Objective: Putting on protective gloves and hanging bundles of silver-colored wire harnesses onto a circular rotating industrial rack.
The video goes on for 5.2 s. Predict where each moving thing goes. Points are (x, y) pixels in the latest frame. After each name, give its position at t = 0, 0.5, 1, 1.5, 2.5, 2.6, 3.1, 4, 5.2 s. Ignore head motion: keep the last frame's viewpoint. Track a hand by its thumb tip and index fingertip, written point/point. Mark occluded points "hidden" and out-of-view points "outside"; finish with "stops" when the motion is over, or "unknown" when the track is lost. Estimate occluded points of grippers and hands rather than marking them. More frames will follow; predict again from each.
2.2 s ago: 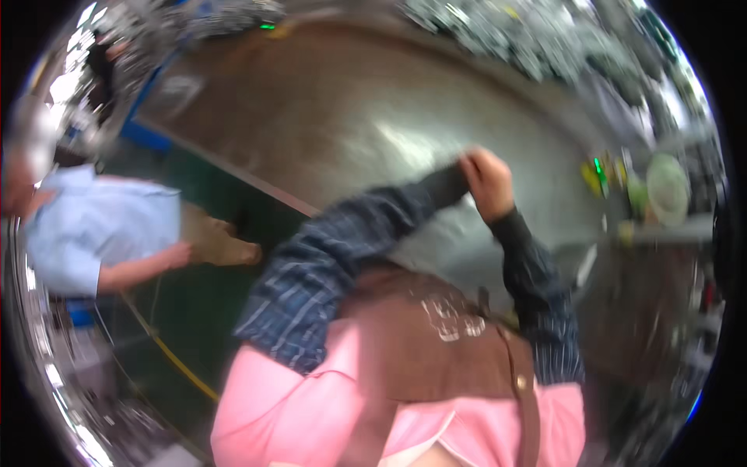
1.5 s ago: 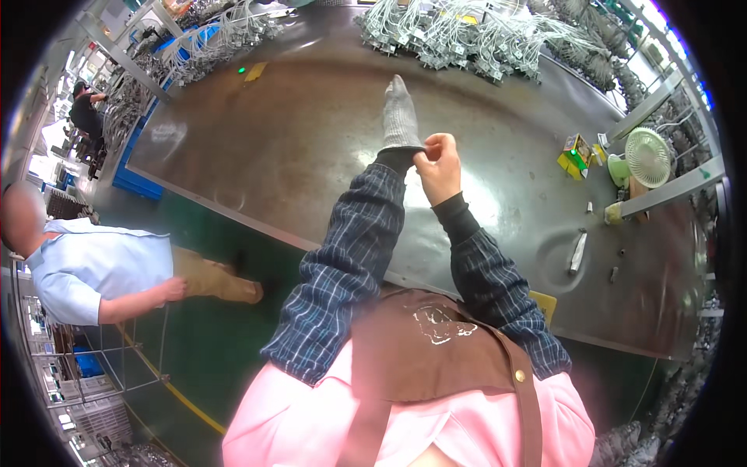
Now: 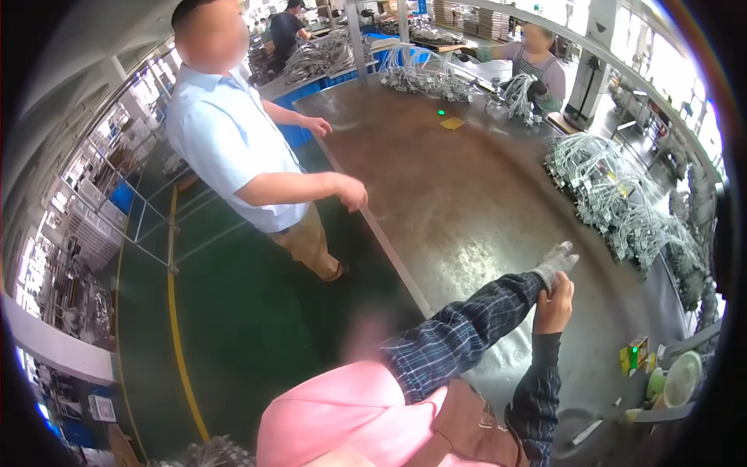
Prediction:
left hand: (575, 257)/(570, 241) (566, 270)/(563, 256) (548, 290)/(549, 275) (559, 231)/(554, 229) (539, 228)/(547, 231) (523, 215)/(539, 218) (567, 246)/(579, 262) (521, 350)/(522, 350) (508, 245)/(521, 231)
right hand: (547, 291)/(557, 273) (562, 285)/(562, 278) (547, 273)/(548, 267) (547, 277)/(552, 269) (511, 303)/(513, 310) (500, 303)/(503, 311) (502, 316)/(506, 324) (527, 331)/(527, 329) (464, 330)/(473, 322)

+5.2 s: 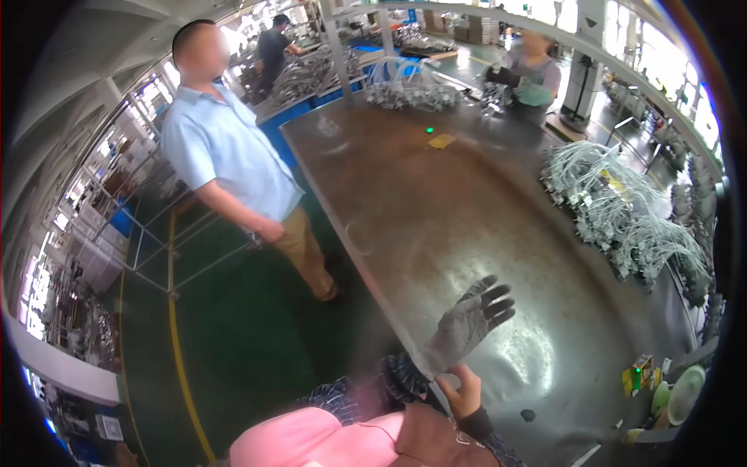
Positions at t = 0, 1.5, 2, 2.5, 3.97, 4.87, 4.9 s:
gray fabric finger sleeve: (528, 414) (528, 414) (528, 414) (525, 393) (451, 345) (448, 299) (451, 297)
left hand: (479, 299)/(495, 278) (470, 299)/(475, 291) (469, 397)/(474, 393) (438, 368)/(442, 362) (451, 354)/(456, 349) (453, 303)/(456, 304) (458, 300)/(462, 300)
right hand: (437, 380)/(448, 371) (484, 399)/(486, 396) (524, 439)/(537, 425) (519, 398)/(522, 391) (461, 355)/(467, 349) (455, 328)/(457, 323) (462, 329)/(464, 324)

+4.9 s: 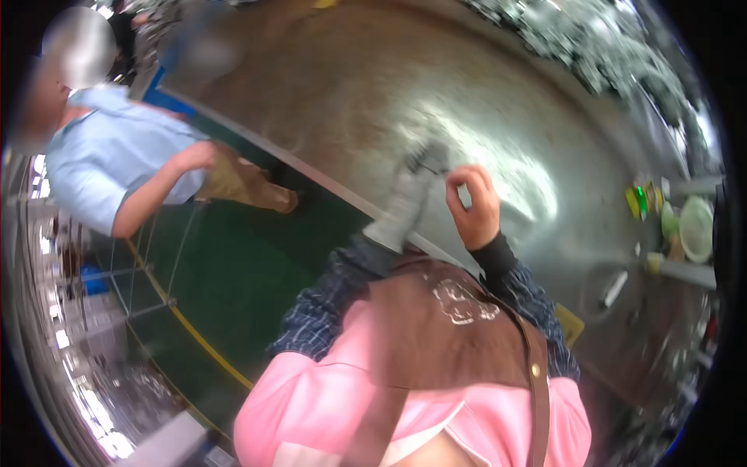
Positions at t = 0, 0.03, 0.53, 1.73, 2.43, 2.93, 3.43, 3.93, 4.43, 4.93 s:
gray fabric finger sleeve: (431, 156) (435, 153) (482, 164) (467, 173) (478, 163) (479, 167) (488, 186) (507, 199) (561, 268) hidden
left hand: (436, 159)/(440, 159) (442, 153)/(446, 153) (479, 155)/(478, 140) (473, 163)/(474, 155) (482, 148)/(495, 138) (487, 150)/(492, 134) (492, 182)/(495, 174) (497, 192)/(507, 173) (541, 254)/(557, 244) (563, 283)/(565, 279)
right hand: (451, 189)/(451, 183) (460, 188)/(462, 182) (481, 188)/(492, 180) (475, 180)/(473, 172) (486, 175)/(488, 165) (496, 181)/(495, 169) (495, 195)/(496, 187) (505, 211)/(504, 202) (545, 287)/(556, 274) (571, 323)/(578, 314)

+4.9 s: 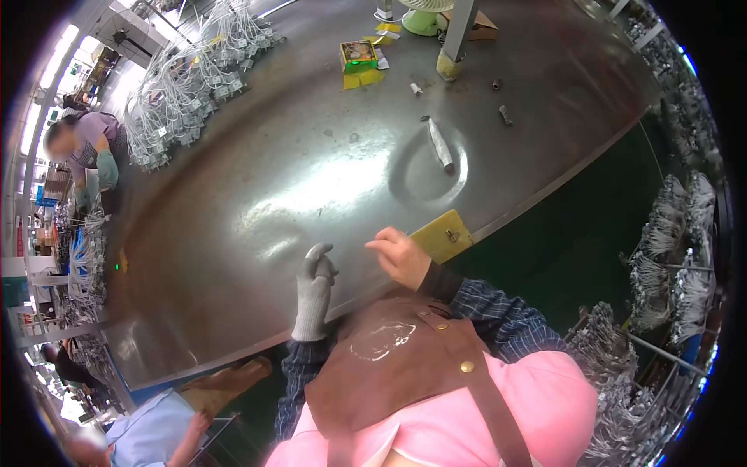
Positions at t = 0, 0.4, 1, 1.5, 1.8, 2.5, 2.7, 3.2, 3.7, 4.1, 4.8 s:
dark gray finger sleeve: (495, 84) (495, 84) (495, 84) (489, 82) (488, 85) (483, 139) (476, 160) (459, 173) (465, 184) (471, 192) (463, 192)
left hand: (325, 257)/(331, 247) (343, 271)/(346, 262) (480, 224)/(466, 219) (472, 239)/(460, 228) (477, 215)/(457, 213) (473, 162)/(445, 148) (472, 178)/(453, 167) (445, 181)/(439, 174) (445, 191)/(441, 180) (454, 194)/(448, 180) (467, 201)/(445, 183)
right hand: (383, 253)/(371, 245) (449, 202)/(443, 196) (498, 122)/(502, 115) (485, 91)/(486, 83) (483, 92)/(486, 79) (480, 133)/(475, 132) (471, 162)/(466, 160) (492, 155)/(478, 146) (483, 170)/(466, 157) (471, 189)/(457, 188) (462, 196)/(461, 190)

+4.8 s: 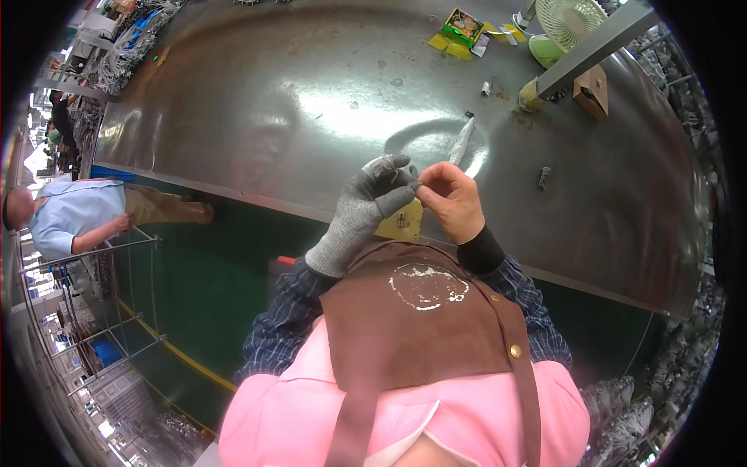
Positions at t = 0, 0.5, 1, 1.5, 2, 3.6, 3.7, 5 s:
dark gray finger sleeve: (407, 179) (409, 185) (404, 188) (404, 185) (409, 190) (391, 142) (391, 139) (395, 136)
left hand: (410, 193)/(408, 163) (413, 192)/(415, 161) (402, 190)/(400, 174) (398, 184)/(402, 177) (406, 189)/(407, 183) (391, 157)/(393, 147) (392, 155)/(394, 145) (394, 155)/(381, 130)
right hand: (416, 189)/(420, 184) (423, 184)/(427, 180) (415, 192)/(417, 185) (411, 187)/(411, 180) (417, 189)/(418, 183) (402, 151)/(406, 146) (402, 150)/(405, 145) (400, 143)/(407, 147)

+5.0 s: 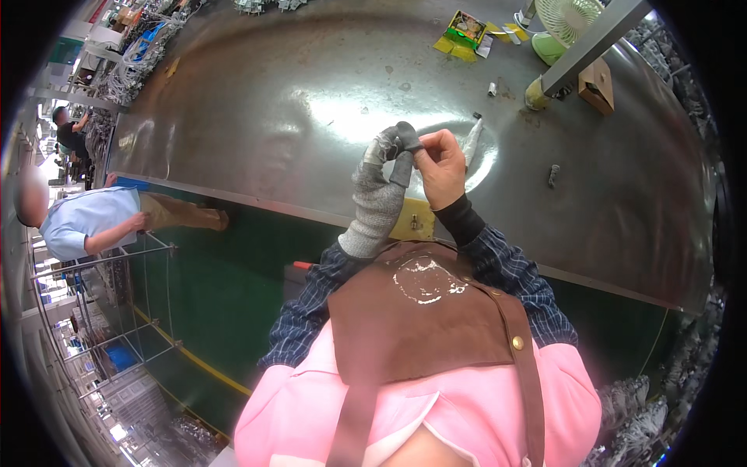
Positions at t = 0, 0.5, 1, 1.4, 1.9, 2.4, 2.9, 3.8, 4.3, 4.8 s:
dark gray finger sleeve: (407, 137) (409, 135) (418, 144) (421, 133) (401, 137) hidden hidden hidden hidden (436, 150)
left hand: (407, 155)/(394, 131) (403, 146)/(402, 124) (408, 157)/(415, 136) (421, 153)/(421, 137) (415, 159)/(416, 149) (402, 178)/(410, 159) (426, 170)/(432, 150) (452, 165)/(447, 145) (454, 177)/(458, 163) (434, 178)/(440, 160)
right hand: (412, 144)/(419, 148) (417, 153)/(422, 141) (421, 156)/(428, 146) (429, 135)/(415, 128) (411, 144)/(401, 133) (413, 164)/(410, 160) (460, 157)/(451, 150) (458, 161)/(438, 157) (456, 154)/(469, 125) (441, 151)/(437, 140)

